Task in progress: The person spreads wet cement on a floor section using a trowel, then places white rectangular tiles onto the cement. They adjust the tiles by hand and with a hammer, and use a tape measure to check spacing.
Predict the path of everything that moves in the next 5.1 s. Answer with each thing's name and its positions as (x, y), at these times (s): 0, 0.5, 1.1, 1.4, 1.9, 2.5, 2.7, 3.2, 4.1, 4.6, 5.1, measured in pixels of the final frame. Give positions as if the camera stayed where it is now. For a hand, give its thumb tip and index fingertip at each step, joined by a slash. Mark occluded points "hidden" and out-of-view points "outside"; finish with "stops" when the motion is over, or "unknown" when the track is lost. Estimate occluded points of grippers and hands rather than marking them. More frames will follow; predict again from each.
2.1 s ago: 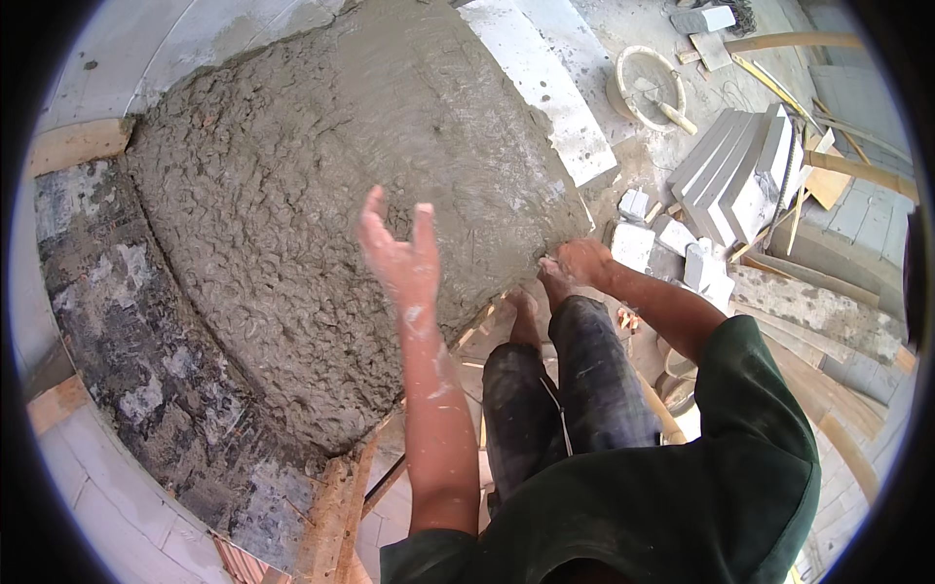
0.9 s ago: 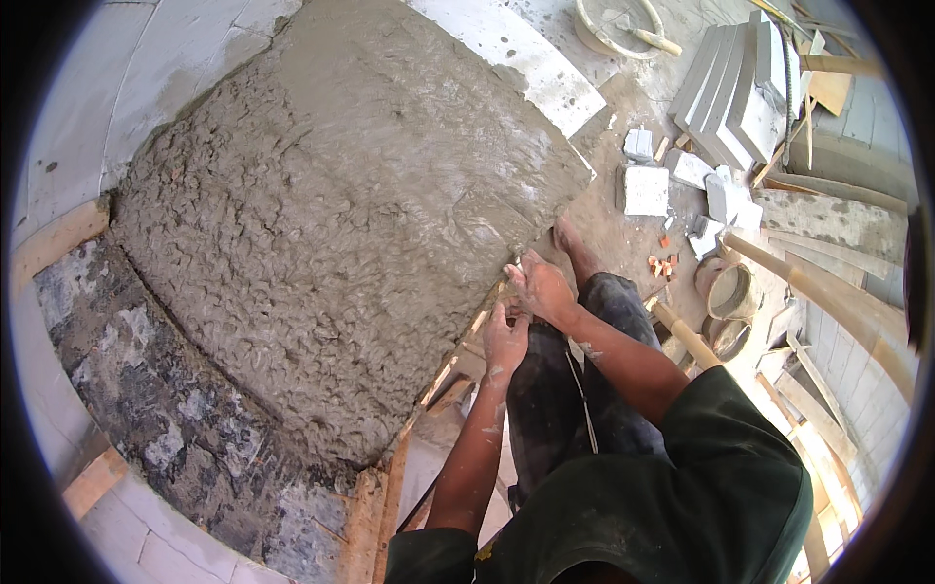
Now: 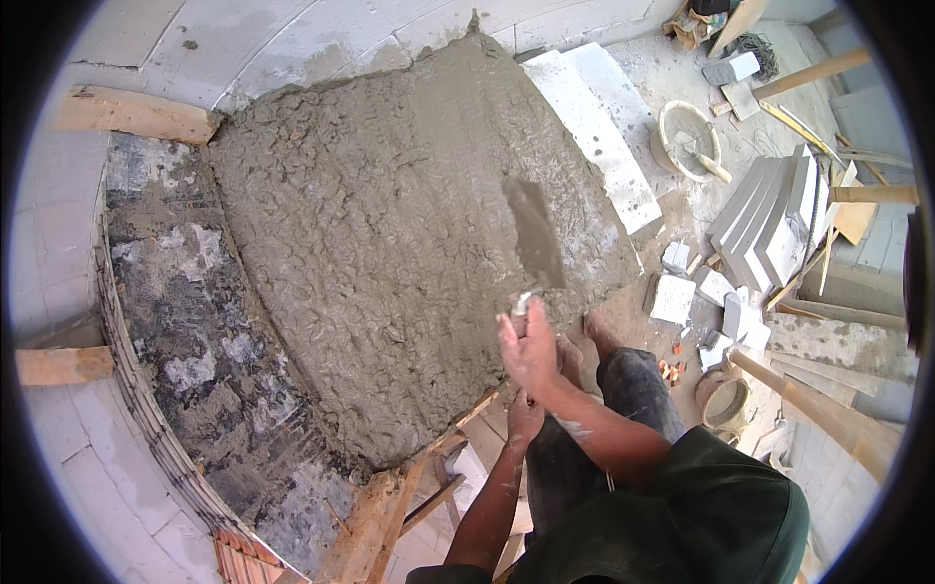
square-bladed trowel with reddish handle: (536, 255) (539, 253) (480, 136) (440, 77) (553, 188) (536, 146) (605, 243) (526, 52) (640, 269) (610, 221) (585, 280)
left hand: (539, 399)/(533, 390) (556, 386)/(551, 378) (611, 354)/(605, 348) (619, 358)/(612, 357) (631, 346)/(626, 346) (628, 348)/(623, 342) (629, 342)/(624, 338) (620, 347)/(614, 343) (581, 372)/(578, 365) (568, 375)/(566, 364) (563, 379)/(563, 370)
right hand: (506, 317)/(515, 305) (568, 290)/(576, 280) (510, 131)/(515, 123) (454, 65)/(473, 63) (579, 176)/(587, 163) (557, 136)/(580, 137) (625, 228)/(631, 221) (549, 62)/(565, 66) (661, 284)/(657, 306) (632, 243)/(630, 265) (597, 313)/(602, 321)

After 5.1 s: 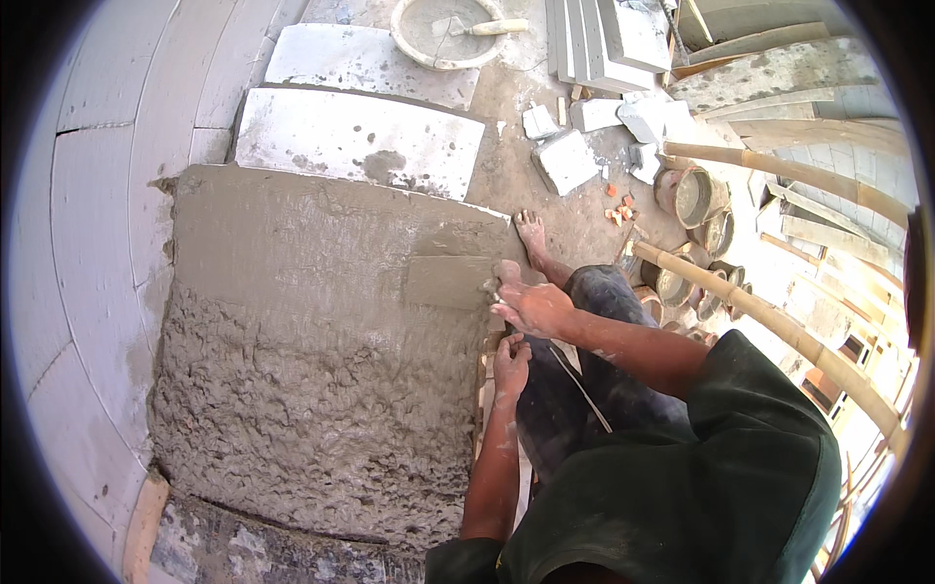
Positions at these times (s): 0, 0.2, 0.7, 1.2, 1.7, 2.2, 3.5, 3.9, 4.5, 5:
square-bladed trowel with reddish handle: (462, 285) (461, 255) (473, 249) (375, 208) (384, 222) (452, 241) (301, 216) (255, 230) (237, 191) (433, 250)
left hand: (527, 348)/(522, 336) (523, 352)/(518, 342) (529, 346)/(524, 338) (535, 328)/(531, 321) (552, 313)/(547, 307) (569, 226)/(566, 224) (565, 234)/(562, 232) (571, 236)/(569, 234) (557, 265)/(552, 264) (568, 250)/(565, 246)
right hand: (496, 308)/(509, 299) (492, 280)/(507, 275) (507, 278)/(518, 275) (417, 198)/(420, 174) (419, 195)/(425, 171) (489, 202)/(491, 181) (306, 195)/(306, 174) (251, 223)/(265, 195) (240, 183)/(249, 158) (470, 217)/(471, 195)

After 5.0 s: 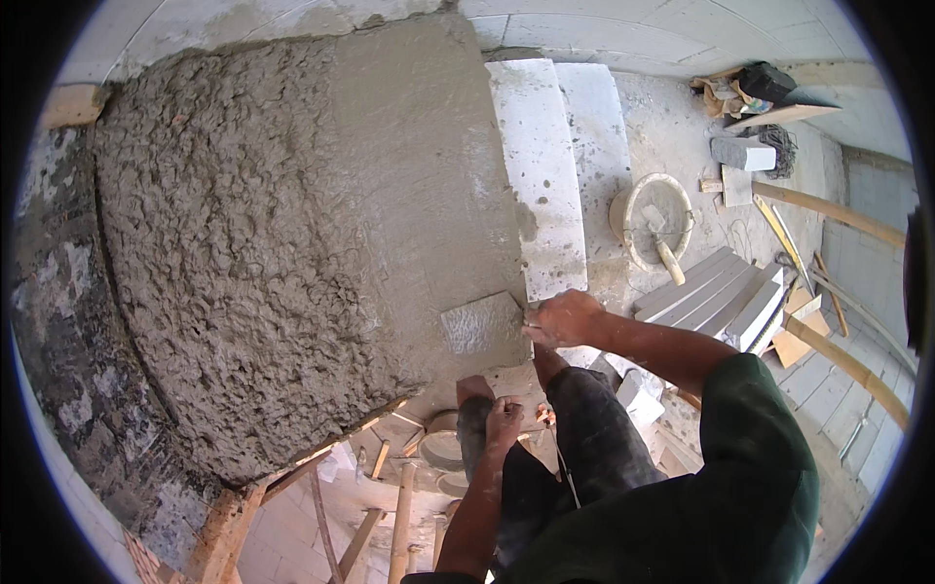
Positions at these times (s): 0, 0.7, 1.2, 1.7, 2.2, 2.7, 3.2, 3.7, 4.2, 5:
square-bladed trowel with reddish handle: (494, 323) (559, 234) stops
hooked steel rebar rod: hidden (750, 336) (750, 336) (750, 336) (750, 336) (750, 336) (727, 308) (686, 202) (664, 169) (664, 169)
short white block: (760, 302) (760, 302) (760, 302) (760, 302) (751, 321) (745, 324) (733, 305) (674, 170) (649, 156) (649, 156)
long white block with brown stain: (741, 304) (741, 304) (741, 304) (741, 304) (741, 304) (741, 304) (741, 304) (741, 304) (741, 304) (729, 337)
left hand: (520, 407)/(519, 402) (519, 417)/(521, 407) (497, 414)/(497, 402) (579, 371)/(573, 358) (723, 328)/(712, 305) (741, 324)/(727, 306) (740, 307)/(727, 287) (694, 173)/(672, 163) (689, 257)/(677, 239) (704, 335)/(687, 329)
right hand: (528, 333)/(540, 320) (564, 314)/(572, 307) (611, 421)/(608, 425) (665, 409)/(658, 414) (748, 340)/(739, 348) (744, 343)/(741, 349) (724, 357)/(722, 357) (712, 233)/(704, 237) (750, 326)/(753, 328) (753, 354)/(748, 367)

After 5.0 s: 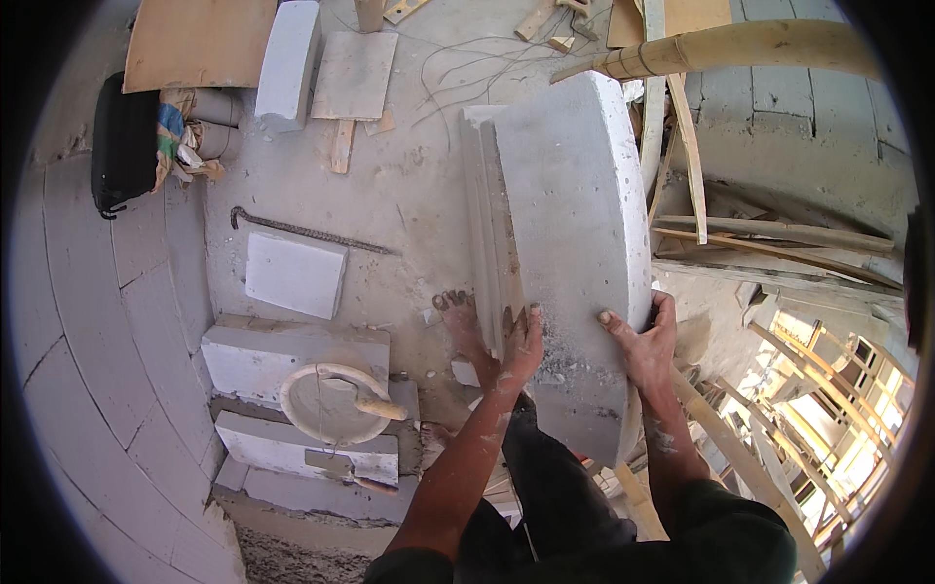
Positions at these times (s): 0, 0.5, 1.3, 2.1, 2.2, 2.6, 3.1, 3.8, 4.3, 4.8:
long white block with brown stain: (577, 263) (588, 249) (506, 260) (534, 314) (526, 326) (364, 462) (333, 519) (312, 516) stops
left hand: (538, 314)/(524, 309) (501, 343)/(484, 340) (546, 329)/(502, 302) (547, 449)/(492, 412) (530, 464)/(475, 425) (389, 560)/(364, 521) (344, 559)/(337, 544) (322, 546)/(320, 533) stops
right hand: (605, 320)/(638, 296) (580, 317)/(625, 284) (571, 375)/(584, 352) (605, 306)/(574, 297) (596, 316)/(561, 304) (397, 489)/(392, 455) (330, 540)/(317, 514) (308, 544)/(287, 514) (311, 535)/(290, 513) (308, 534)/(289, 516)

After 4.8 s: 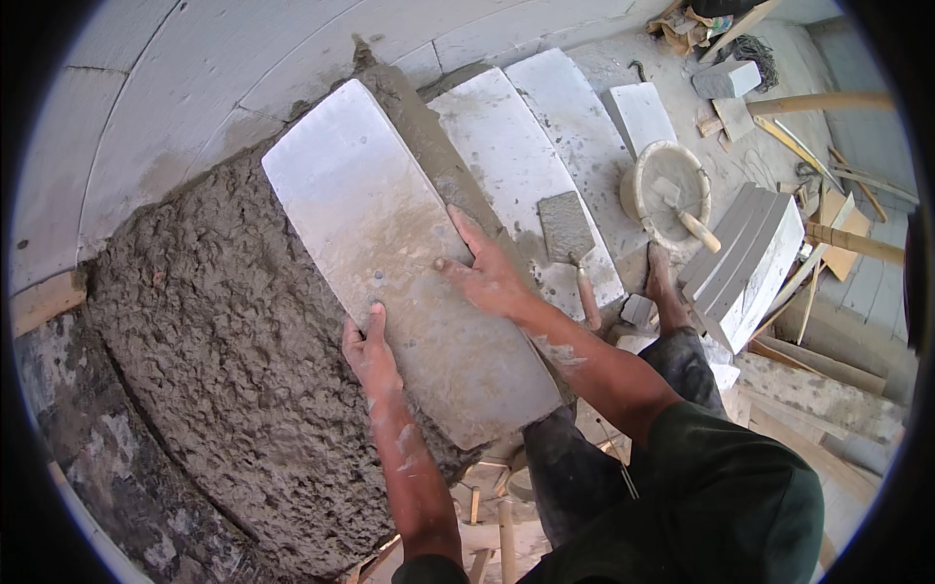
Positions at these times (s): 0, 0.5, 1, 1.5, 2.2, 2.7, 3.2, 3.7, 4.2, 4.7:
long white block with brown stain: (405, 266) (408, 272) (413, 273) (413, 272) (420, 264) (428, 248) (429, 248) (427, 248) (419, 262) (422, 276)
left hand: (375, 306)/(372, 297) (378, 300)/(362, 290) (362, 255)/(332, 251) (369, 255)/(320, 262) (382, 253)/(329, 254) (408, 265)/(334, 268) (430, 281)/(357, 268) (460, 277)/(382, 259) (482, 324)/(419, 289) (549, 486)/(517, 471)
right hand: (438, 261)/(451, 209) (532, 371)/(545, 339) (535, 401)/(550, 370) (534, 401)/(549, 369) (543, 395)/(548, 369) (555, 384)/(551, 370) (557, 382)/(552, 370) (555, 382)/(551, 371) (585, 387)/(588, 386) (645, 356)/(652, 337)

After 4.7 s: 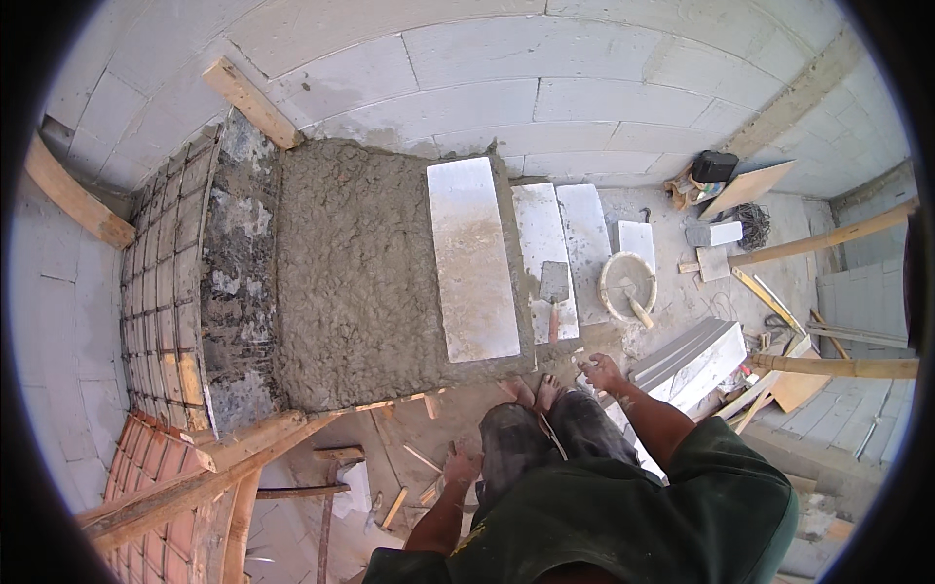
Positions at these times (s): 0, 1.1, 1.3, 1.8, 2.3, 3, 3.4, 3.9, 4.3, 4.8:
left hand: (484, 452)/(463, 436) (460, 438)/(442, 427) (428, 433)/(415, 423) (360, 396)/(371, 390) (347, 387)/(364, 392) (338, 388)/(354, 393) (360, 389)/(364, 389) (384, 390)/(385, 388) (403, 396)/(399, 395) (457, 391)/(452, 392)
right hand: (579, 364)/(588, 362) (584, 387)/(591, 385) (542, 391)/(548, 389) (522, 426)/(529, 428) (518, 437)/(536, 428) (522, 430)/(532, 431) (522, 436)/(557, 418) (530, 429)/(537, 430) (544, 422)/(545, 428) (593, 404)/(595, 407)

